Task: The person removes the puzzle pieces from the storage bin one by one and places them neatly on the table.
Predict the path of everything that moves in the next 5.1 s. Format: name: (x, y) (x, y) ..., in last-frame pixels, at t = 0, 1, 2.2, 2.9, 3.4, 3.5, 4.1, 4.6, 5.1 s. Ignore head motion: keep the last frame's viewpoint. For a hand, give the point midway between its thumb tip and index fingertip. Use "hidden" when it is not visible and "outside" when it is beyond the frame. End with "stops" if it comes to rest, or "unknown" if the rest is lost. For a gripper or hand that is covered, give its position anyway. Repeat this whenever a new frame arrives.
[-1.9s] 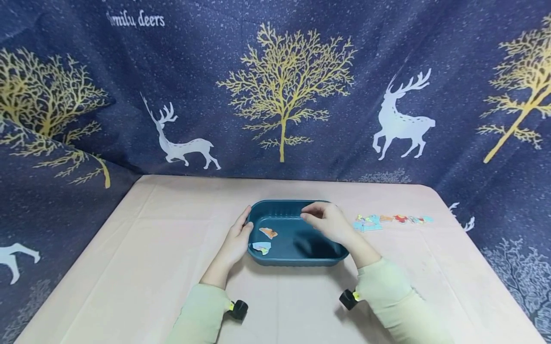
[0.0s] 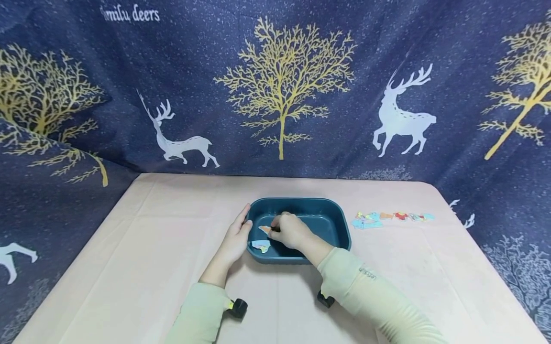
orange puzzle piece: (266, 230) (269, 226) (307, 218) (334, 213) (351, 208) (355, 207) (379, 207) (391, 215) (390, 219)
right hand: (268, 231) (272, 226) (312, 210) (340, 205) (357, 202) (361, 200) (385, 200) (398, 207) (399, 214)

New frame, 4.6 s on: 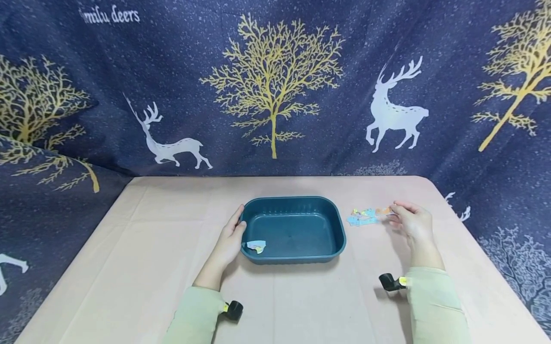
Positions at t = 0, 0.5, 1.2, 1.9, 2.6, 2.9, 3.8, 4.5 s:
right hand: (392, 203) (393, 210) (402, 210) (401, 209) (373, 197) (351, 197) (295, 213) (268, 227)

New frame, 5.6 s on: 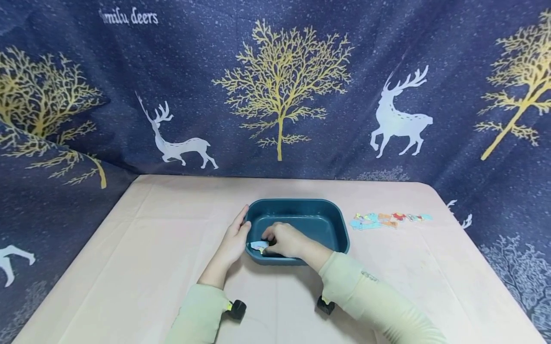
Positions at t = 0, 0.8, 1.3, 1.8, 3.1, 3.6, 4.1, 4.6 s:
light blue and yellow puzzle piece: (259, 246) (263, 243) (273, 233) (288, 227) (332, 212) (346, 214) (362, 211) (380, 208)
right hand: (261, 246) (264, 240) (270, 229) (289, 221) (335, 207) (352, 209) (368, 207) (388, 204)

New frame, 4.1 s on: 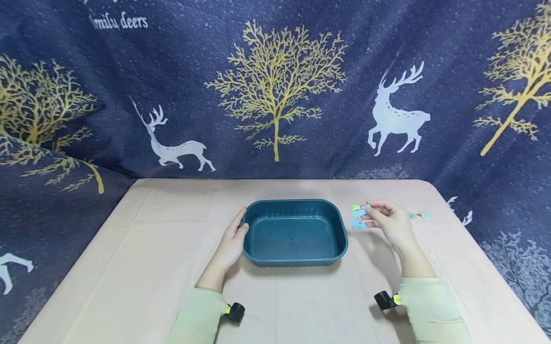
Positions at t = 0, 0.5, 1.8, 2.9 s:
light blue and yellow puzzle piece: (360, 210) (378, 207) (407, 218) (410, 225)
right hand: (366, 206) (386, 203) (416, 215) (425, 222)

